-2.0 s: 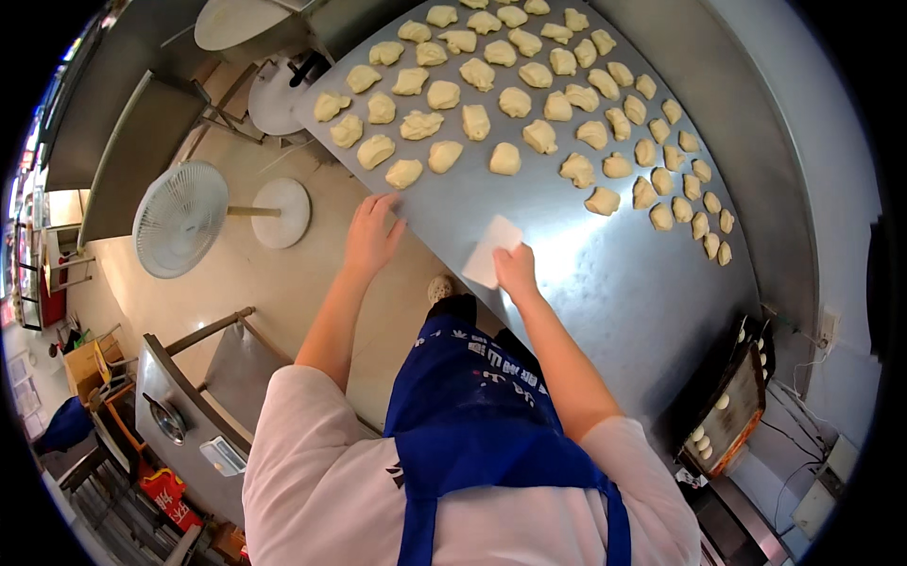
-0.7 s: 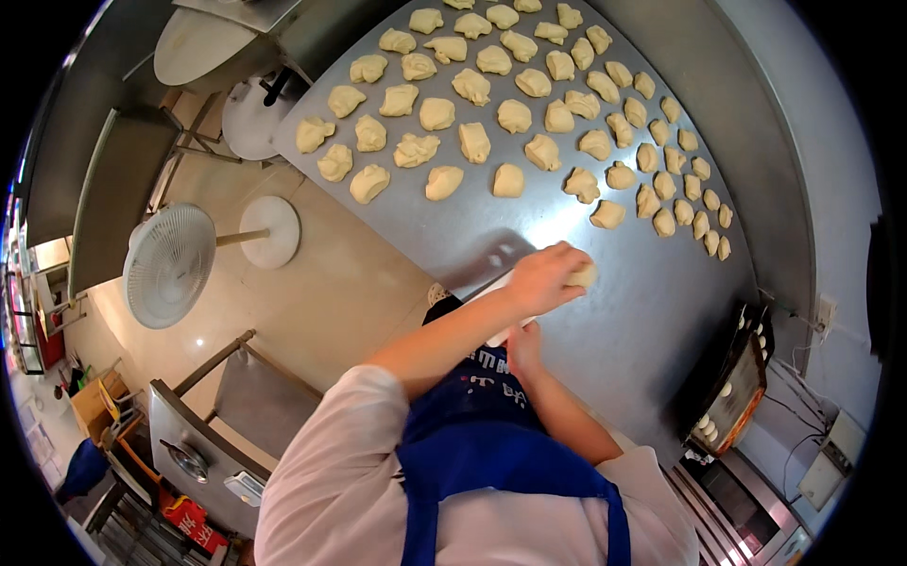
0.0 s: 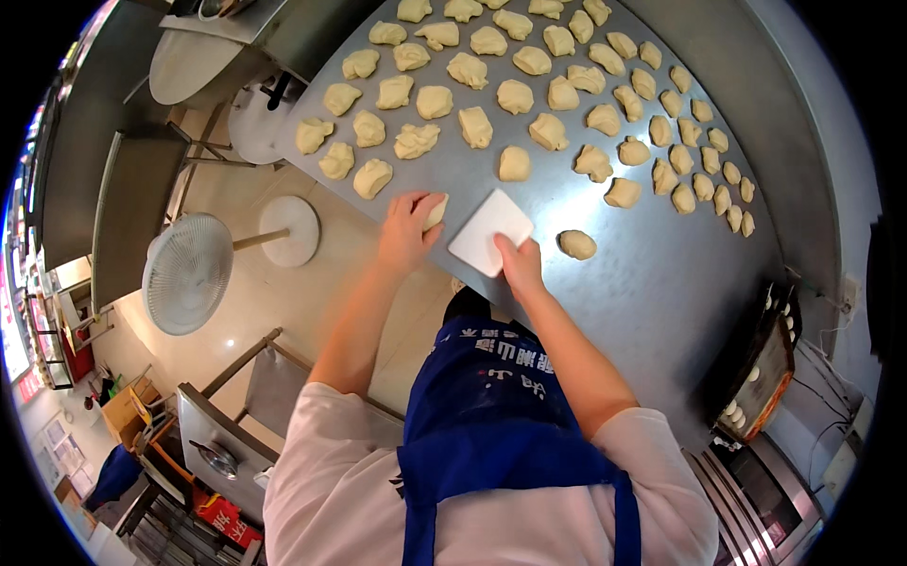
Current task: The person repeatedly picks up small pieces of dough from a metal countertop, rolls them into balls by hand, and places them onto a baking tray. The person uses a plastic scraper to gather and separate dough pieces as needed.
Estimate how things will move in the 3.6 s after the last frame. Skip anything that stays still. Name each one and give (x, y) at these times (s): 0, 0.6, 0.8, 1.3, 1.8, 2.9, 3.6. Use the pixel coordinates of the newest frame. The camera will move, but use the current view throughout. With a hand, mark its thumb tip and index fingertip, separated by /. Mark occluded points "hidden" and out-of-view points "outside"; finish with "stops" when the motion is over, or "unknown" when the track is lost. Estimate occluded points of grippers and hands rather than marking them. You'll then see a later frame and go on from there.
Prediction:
white plastic scraper: (490, 232) (693, 254) stops
pale dough piece: (575, 243) (564, 237) (565, 237) (613, 301) (645, 351) hidden (684, 317)
pale dough piece: (434, 214) (478, 223) (532, 245) (565, 272) (591, 294) hidden (612, 288)
left hand: (437, 219)/(439, 194) (466, 211)/(485, 203) (524, 237)/(523, 218) (583, 287)/(588, 278) (593, 285)/(584, 287) (623, 277)/(626, 274) (614, 292)/(614, 287)
right hand: (495, 233)/(488, 231) (564, 250)/(573, 230) (560, 249)/(563, 229) (638, 343)/(646, 339) (640, 337)/(648, 345) (660, 290)/(669, 294) (670, 313)/(678, 316)

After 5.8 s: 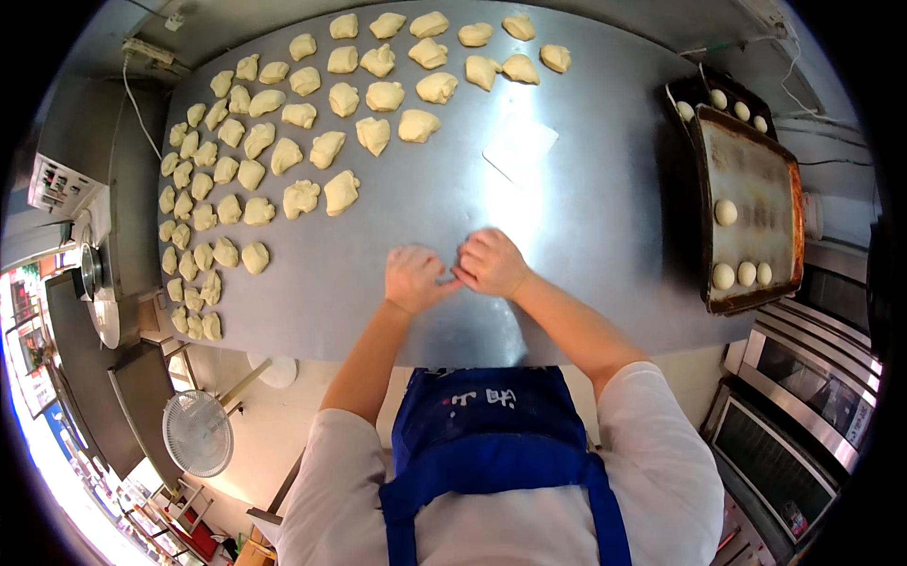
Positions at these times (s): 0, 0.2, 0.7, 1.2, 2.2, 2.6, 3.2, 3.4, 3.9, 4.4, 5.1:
pale dough piece: hidden (505, 225) (498, 215) (474, 208) (502, 260) (482, 232) (472, 218) (469, 213) (469, 246) (743, 306) (778, 269)
pale dough piece: hidden (392, 254) (385, 248) (384, 252) (373, 260) (368, 263) (369, 251) (369, 248) (363, 254) (521, 308) (789, 255)
left hand: (445, 276)/(434, 269) (416, 252)/(395, 257) (406, 244)/(391, 248) (402, 249)/(386, 236) (400, 285)/(392, 287) (387, 263)/(376, 265) (402, 270)/(396, 269) (385, 247)/(375, 240) (375, 259)/(363, 240) (522, 296)/(525, 287) (783, 263)/(785, 244)
right hand: (465, 271)/(476, 265) (491, 236)/(498, 225) (487, 225)/(492, 211) (463, 225)/(457, 193) (474, 280)/(486, 265) (469, 251)/(477, 233) (458, 258)/(460, 246) (466, 232)/(464, 208) (477, 262)/(467, 237) (731, 303)/(749, 291) (769, 289)/(787, 283)

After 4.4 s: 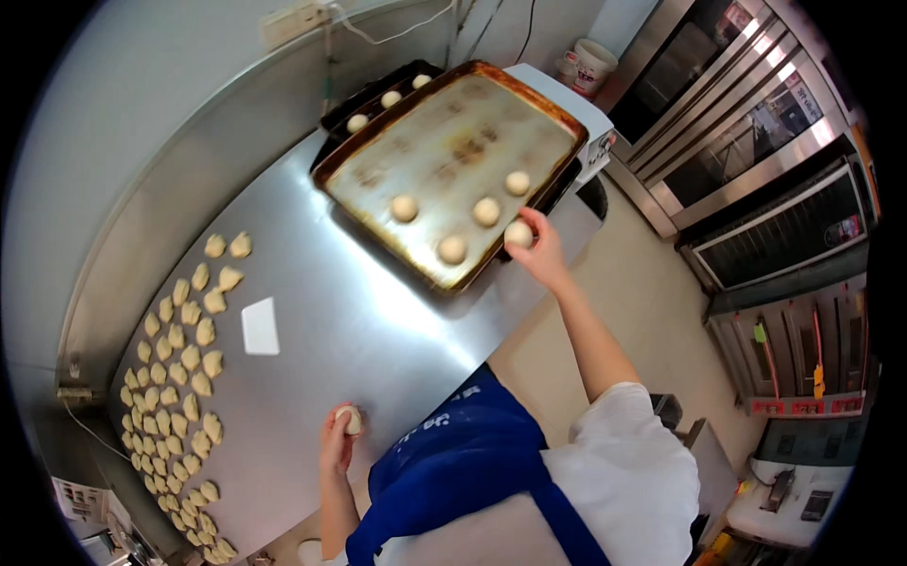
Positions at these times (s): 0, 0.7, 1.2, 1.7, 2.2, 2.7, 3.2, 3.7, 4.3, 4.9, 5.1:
white plastic scraper: (259, 327) (259, 327) (259, 327) (259, 327) (258, 329) (272, 319) (230, 361) (244, 423) (273, 373) (234, 358) (234, 385)
pale dough piece: (519, 233) (537, 155) stops
pale dough piece: (349, 420) (532, 134) (559, 134) stops
pale dough piece: (213, 364) (213, 364) (213, 364) (213, 364) (213, 364) (213, 364) (213, 366) (246, 371) stops
pale dough piece: (213, 427) (213, 427) (213, 427) (213, 427) (213, 427) (213, 427) (213, 427) (218, 395) (226, 356) (228, 412) (252, 442)
left hand: (345, 412)/(348, 402) (536, 146)/(526, 129) (535, 156)/(528, 131) (389, 462)/(373, 463) (317, 450)/(303, 443) (249, 397)/(231, 383) (230, 368)/(212, 356) (237, 414)/(217, 402) (243, 358)/(229, 343) (219, 410)/(222, 398) (240, 441)/(247, 426)
right hand: (506, 245)/(518, 213) (554, 178)/(564, 149) (560, 281)/(560, 273) (452, 360)/(450, 358) (286, 342)/(257, 318) (279, 326)/(293, 311) (243, 361)/(249, 350) (256, 426)/(259, 420) (285, 370)/(287, 360) (241, 352)/(249, 344) (247, 383)/(246, 373)

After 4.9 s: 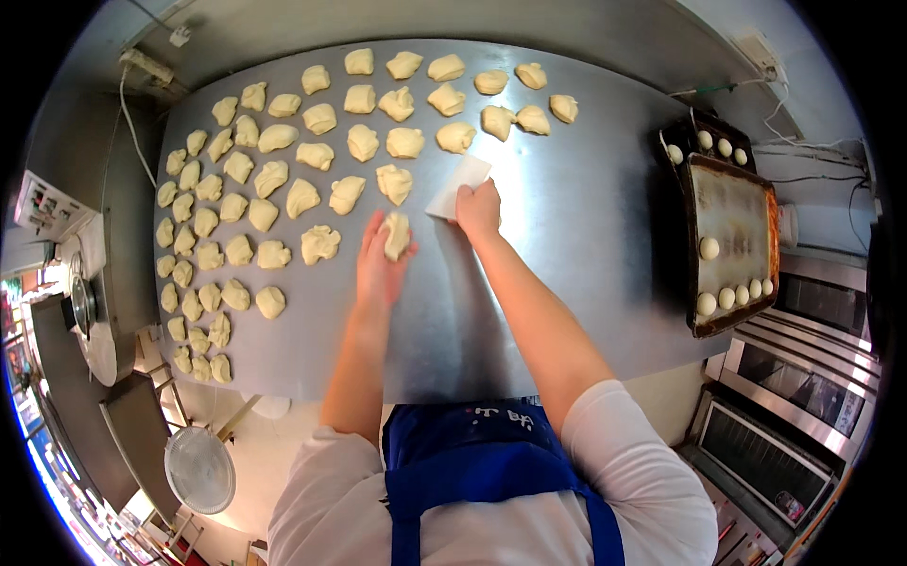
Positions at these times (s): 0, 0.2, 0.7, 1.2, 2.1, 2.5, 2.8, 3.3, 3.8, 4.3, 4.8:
white plastic scraper: (459, 190) (448, 220) (582, 223) (617, 213) stops
pale dough piece: (478, 220) (478, 220) (478, 220) (504, 265) hidden hidden (551, 241) (552, 219) (550, 205) (538, 199) (527, 193)
pale dough piece: (395, 235) (386, 284) (429, 306) (405, 347) hidden hidden (395, 304) (396, 290) (400, 287) (406, 279) (413, 270)
left hand: (379, 223)/(387, 210) (366, 270)/(384, 258) (432, 300)/(414, 279) (410, 347)/(402, 337) (431, 294)/(420, 290) (454, 293)/(436, 285) (416, 302)/(401, 301) (417, 291)/(404, 288) (427, 286)/(411, 280) (443, 289)/(430, 287) (418, 269)/(405, 255)
right hand: (465, 189)/(473, 186) (455, 227)/(453, 212) (579, 230)/(595, 218) (500, 275)/(497, 261) (505, 266)/(520, 266) (495, 256)/(508, 251) (538, 249)/(550, 241) (536, 225)/(547, 212) (524, 214)/(535, 204) (509, 224)/(522, 216) (512, 199)/(524, 176)

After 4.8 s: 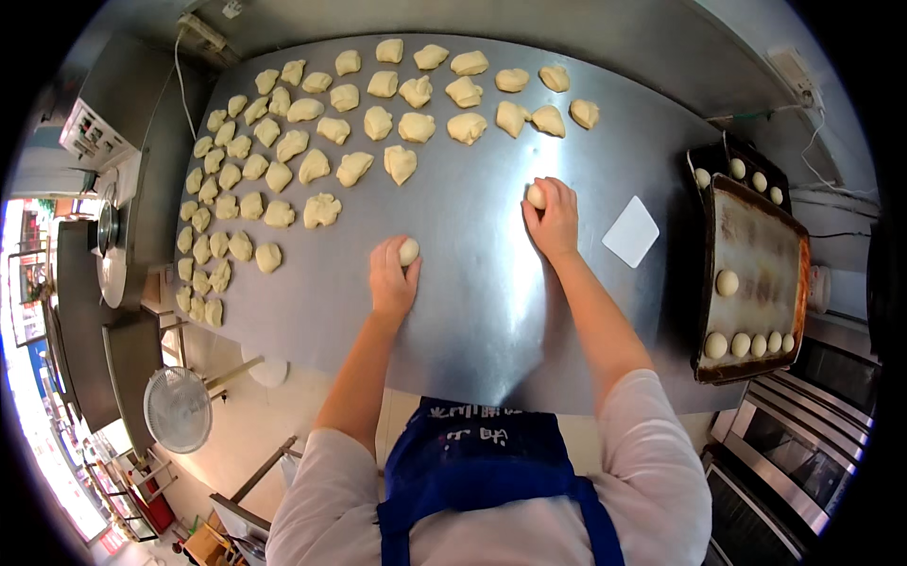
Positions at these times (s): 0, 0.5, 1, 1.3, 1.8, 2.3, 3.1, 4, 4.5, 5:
pale dough piece: (537, 195) (538, 221) (539, 247) (539, 263) (530, 258) (526, 237) (538, 277) (522, 246) (538, 241) (516, 285)
pale dough piece: (408, 252) (402, 264) (396, 276) (393, 284) (397, 282) (402, 262) (405, 288) (398, 267) (387, 266) (387, 272)
left hand: (417, 254)/(406, 237) (449, 327)/(434, 315) (438, 313)/(424, 308) (412, 285)/(399, 282) (425, 285)/(409, 282) (417, 268)/(406, 251) (423, 291)/(415, 278) (412, 264)/(401, 266) (406, 266)/(395, 252) (393, 280)/(388, 259)
right hand: (524, 201)/(538, 179) (499, 330)/(511, 325) (495, 298)/(507, 294) (527, 270)/(533, 262) (513, 265)/(523, 259) (509, 255)/(520, 219) (521, 283)/(537, 274) (512, 258)/(520, 245) (529, 258)/(532, 228) (514, 298)/(511, 276)

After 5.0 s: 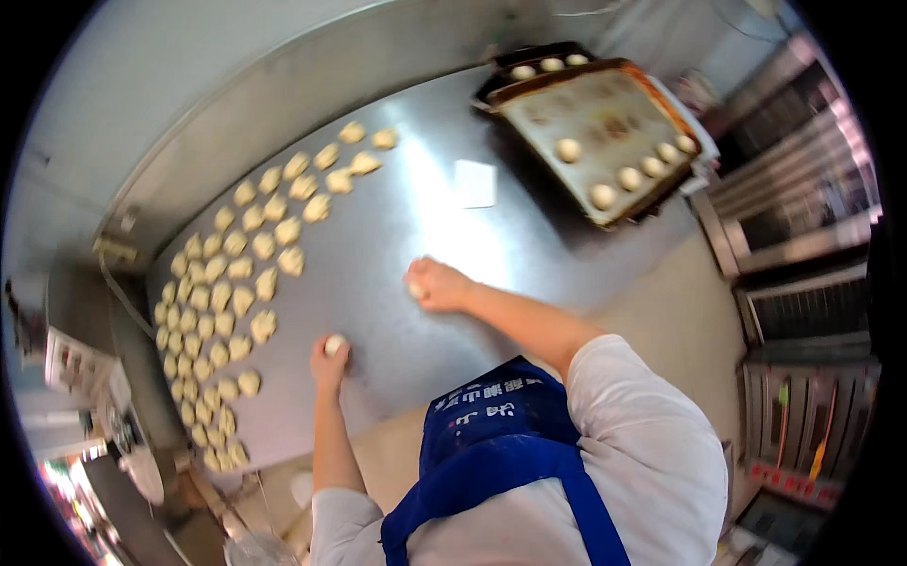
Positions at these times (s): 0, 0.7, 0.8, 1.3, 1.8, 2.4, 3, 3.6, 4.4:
white plastic scraper: (475, 184) (475, 184) (475, 184) (475, 184) (475, 184) (464, 187) (410, 146) (396, 173) (457, 178)
pale dough piece: (417, 286) (593, 143) (587, 142) (591, 139) stops
pale dough piece: (335, 345) (517, 276) (548, 245) (612, 128) stops
pale dough piece: (384, 139) (384, 139) (384, 139) (384, 139) (384, 139) (384, 139) (385, 143) (412, 240) (409, 242)
pale dough piece: (364, 163) (364, 163) (364, 163) (364, 163) (364, 163) (364, 163) (364, 163) (364, 163) (372, 333)
left hand: (343, 349)/(332, 338) (514, 274)/(505, 263) (544, 248)/(531, 237) (611, 141)/(601, 123) (580, 163)/(577, 134) (403, 352)/(395, 340) (392, 156)/(379, 136) (394, 210)/(381, 187) (363, 333)/(358, 330)
right hand: (426, 296)/(412, 284) (587, 152)/(588, 133) (579, 151)/(579, 133) (656, 208)/(663, 187) (636, 204)/(636, 195) (455, 204)/(481, 162) (407, 139)/(416, 140) (398, 162)/(403, 162) (410, 255)/(401, 233)

